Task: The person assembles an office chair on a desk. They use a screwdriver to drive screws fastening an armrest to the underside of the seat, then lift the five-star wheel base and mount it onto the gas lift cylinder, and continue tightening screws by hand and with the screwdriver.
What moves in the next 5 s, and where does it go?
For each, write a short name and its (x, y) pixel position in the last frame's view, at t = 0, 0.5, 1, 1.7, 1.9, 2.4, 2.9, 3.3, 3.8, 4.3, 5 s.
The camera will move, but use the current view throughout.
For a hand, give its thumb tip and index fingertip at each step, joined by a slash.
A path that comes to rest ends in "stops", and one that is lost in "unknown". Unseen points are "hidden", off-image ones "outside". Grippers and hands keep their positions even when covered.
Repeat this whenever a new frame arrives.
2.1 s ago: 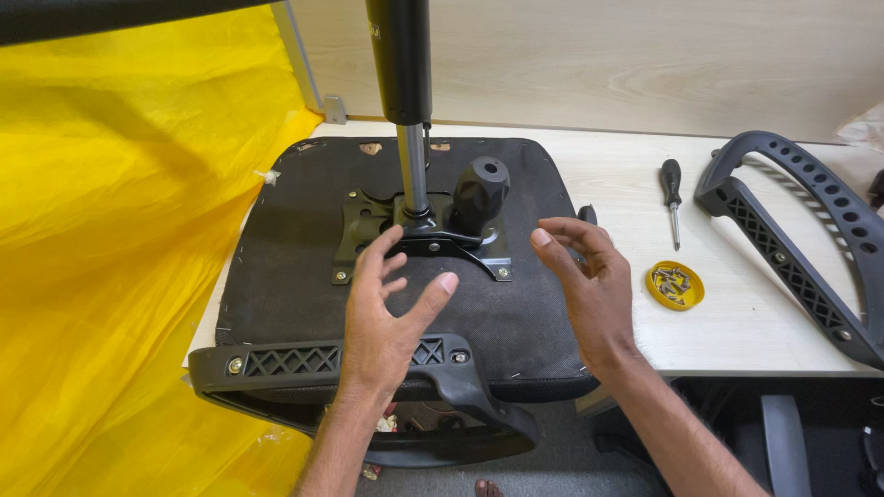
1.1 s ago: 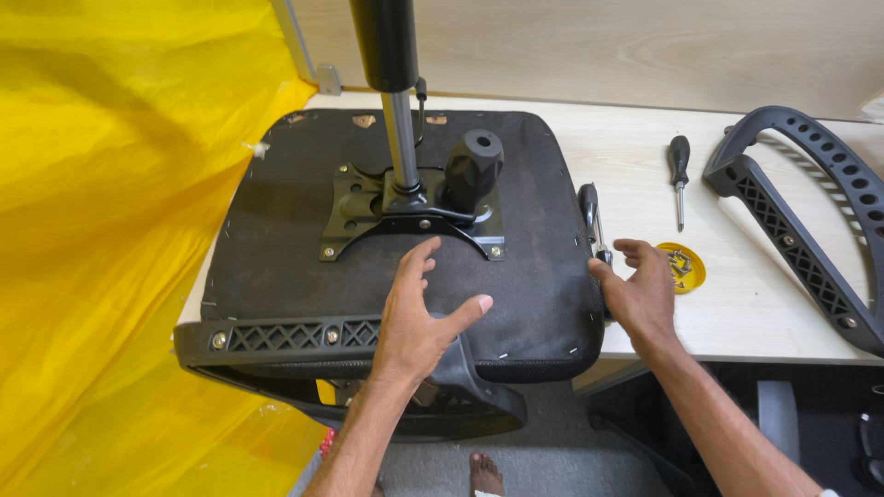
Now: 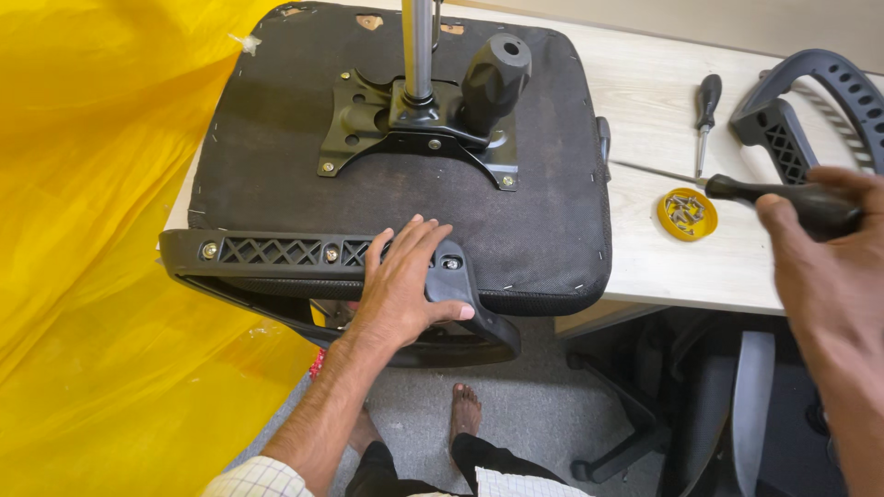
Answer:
long black-handled screwdriver: (732, 189) (534, 176) (308, 128) (711, 168) (694, 199) (642, 196) (590, 204) stops
glossy black-handled screwdriver: (605, 152) (605, 152) (605, 152) (605, 152) (605, 152) (605, 152) (606, 165) (624, 157) (548, 192) (479, 159) (472, 188)
left hand: (469, 322)/(450, 226) (465, 288)/(463, 248) (457, 273)/(458, 257) (456, 279)/(451, 242) (457, 280)/(453, 243) (459, 283)/(457, 245) (460, 290)/(459, 252) (455, 287)/(453, 252) (457, 285)/(454, 245) (455, 285)/(452, 242) (448, 276)/(449, 260)
right hand: (775, 217)/(815, 197) (630, 161)/(716, 85) (505, 141)/(564, 51) (792, 225)/(856, 247) (689, 241)/(730, 256) (616, 220)/(628, 206) (608, 195)/(622, 164) (634, 163)/(655, 139) (545, 213)/(561, 149) (467, 174)/(474, 159) (459, 198)/(465, 184)

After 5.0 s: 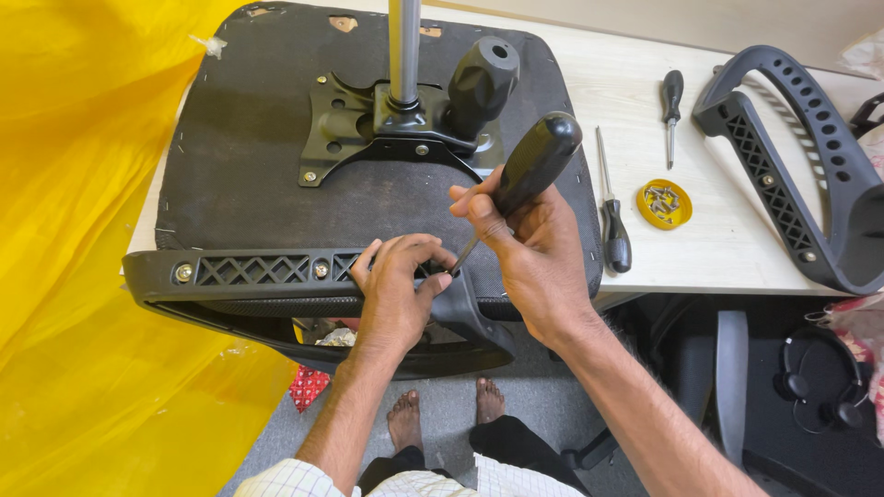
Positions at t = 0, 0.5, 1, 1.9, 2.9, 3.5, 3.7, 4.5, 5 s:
glossy black-handled screwdriver: (506, 197) (500, 207) (487, 220) (489, 220) (480, 231) (492, 217) (488, 227) (486, 226) (500, 236)
left hand: (448, 284)/(449, 267) (447, 287)/(446, 266) (460, 280)/(449, 263) (463, 291)/(442, 280) (463, 295)/(447, 277) stops
right hand: (473, 205)/(477, 191) (466, 220)/(473, 202) (447, 247)/(459, 225) (483, 207)/(504, 149) (468, 227)/(480, 163) (453, 227)/(463, 191) (474, 213)/(487, 156) (475, 228)/(485, 182) (491, 203)/(498, 156)

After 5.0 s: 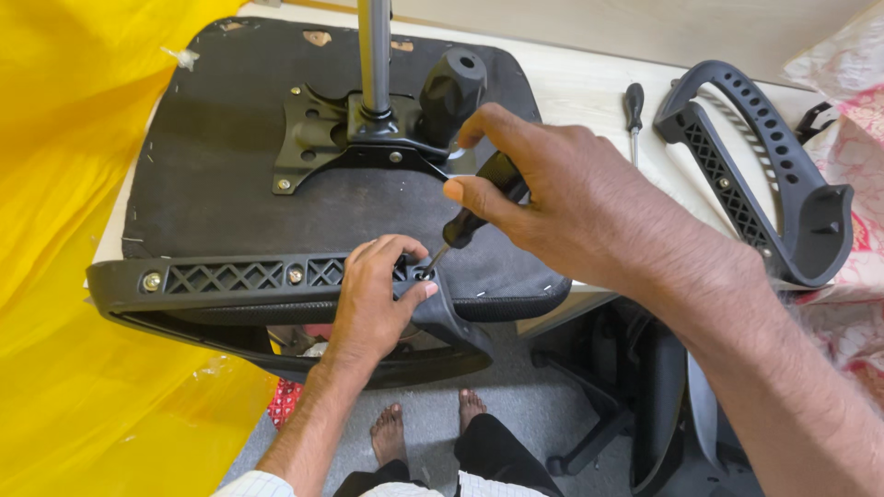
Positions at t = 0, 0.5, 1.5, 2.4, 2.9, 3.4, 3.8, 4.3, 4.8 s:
long black-handled screwdriver: (566, 89) (566, 89) (566, 89) (566, 89) (580, 208) (641, 196) (649, 168) (526, 172) (501, 165)
glossy black-handled screwdriver: (467, 221) (467, 219) (425, 249) (509, 191) (487, 180) stops
left hand: (434, 293)/(419, 259) (435, 293)/(419, 265) (432, 287)/(416, 262) (431, 287)/(418, 249) (432, 287)/(422, 250) (431, 284)/(421, 244) (421, 278)/(420, 235) (449, 252)/(455, 257) (439, 247)/(443, 265)
right hand: (459, 192)/(465, 149) (422, 237)/(432, 167) (482, 246)/(410, 237) (507, 225)/(524, 191) (571, 249)/(594, 235) (677, 213)/(685, 206) (733, 131)/(743, 125) (544, 59)/(593, 125) (508, 54)/(572, 128)

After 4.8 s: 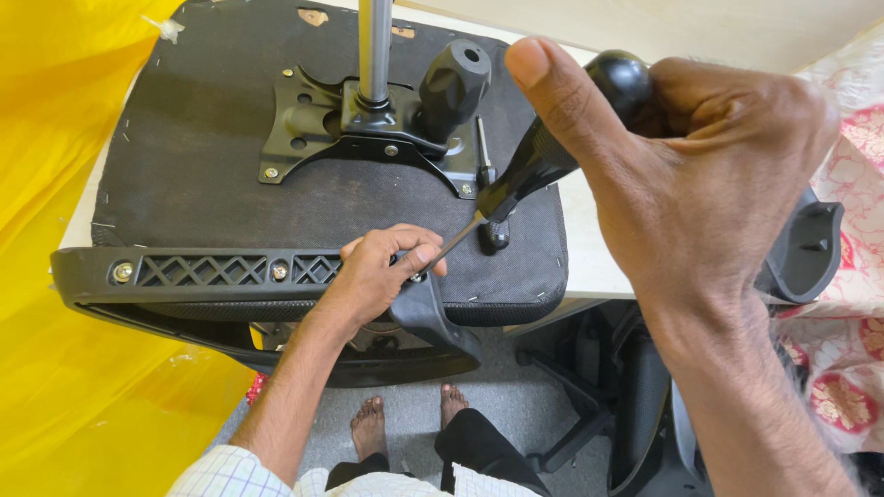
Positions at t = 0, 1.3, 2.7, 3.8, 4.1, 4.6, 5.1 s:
long black-handled screwdriver: (518, 179) (490, 201) (451, 186) (460, 179) (462, 199) (455, 209) (414, 212)
right hand: (533, 56)/(594, 141) (479, 131)/(552, 210) (487, 147)/(544, 186) (496, 147)/(539, 141) (499, 158)/(540, 143) (470, 131)/(562, 199) (478, 168)/(532, 200)

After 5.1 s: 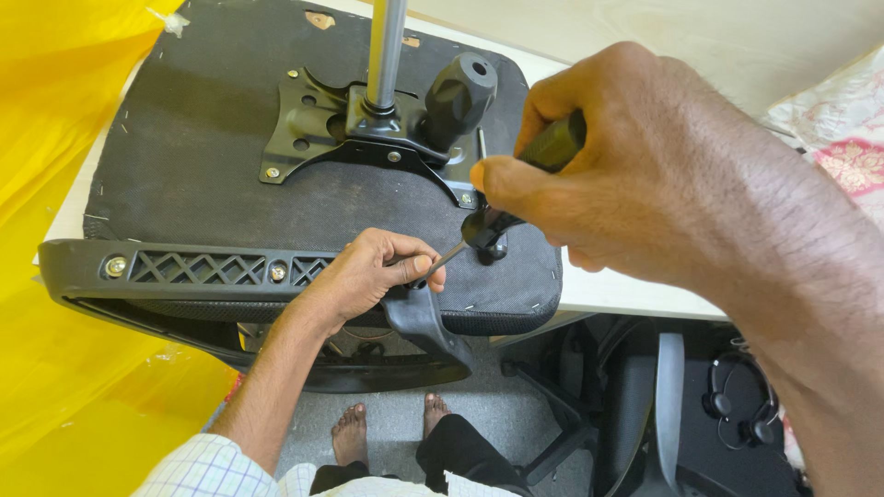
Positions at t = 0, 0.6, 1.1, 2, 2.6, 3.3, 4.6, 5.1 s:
long black-handled screwdriver: (495, 218) (492, 216) (509, 205) (503, 172) (503, 204) (528, 182) (513, 162) (458, 183)
left hand: (438, 265)/(443, 277) (438, 272)/(450, 276) (443, 271)/(448, 282) (438, 279)/(439, 277) (430, 287)/(429, 278) (426, 296)/(420, 283) (457, 276)/(441, 266) (447, 259)/(439, 256)
right hand: (497, 177)/(548, 211) (522, 236)/(482, 192) (445, 176)/(535, 125) (461, 206)/(489, 113) (475, 211)/(493, 183) (515, 198)/(530, 98) (507, 198)/(495, 92) (499, 143)/(488, 37)

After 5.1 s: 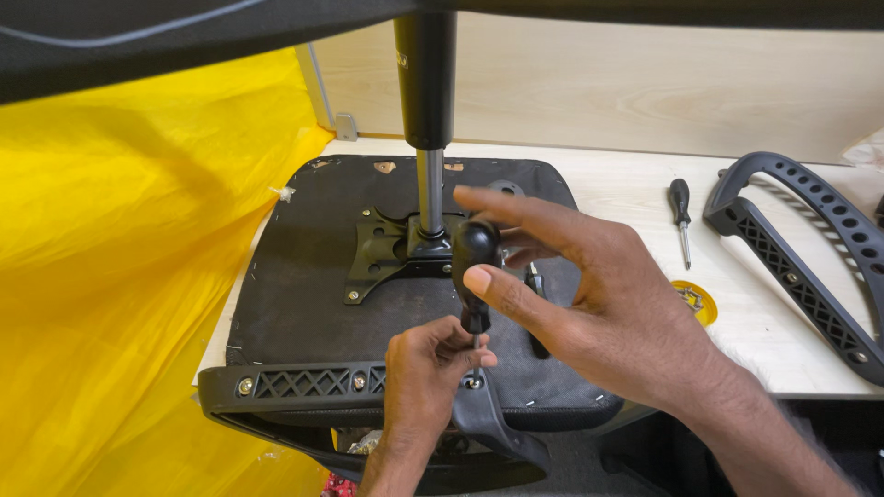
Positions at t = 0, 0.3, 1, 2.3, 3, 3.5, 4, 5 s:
long black-handled screwdriver: (475, 297) (486, 294) (462, 305) (660, 297) (572, 289) (552, 307) stops
glossy black-handled screwdriver: (535, 286) (535, 286) (535, 286) (535, 286) (535, 286) (612, 333) (521, 326) (509, 328)
left hand: (487, 353)/(479, 352) (503, 355)/(482, 350) (479, 354)/(463, 350) (486, 401)/(482, 365) (487, 404)/(483, 376) (486, 403)/(489, 356) (487, 392)/(493, 380) (482, 384)/(489, 378)
right hand: (473, 288)/(463, 212) (463, 290)/(475, 214) (471, 317)/(462, 216) (663, 331)/(706, 326) (533, 354)/(571, 333) (630, 302)/(631, 275) (540, 295)/(544, 275) (520, 315)/(526, 290)

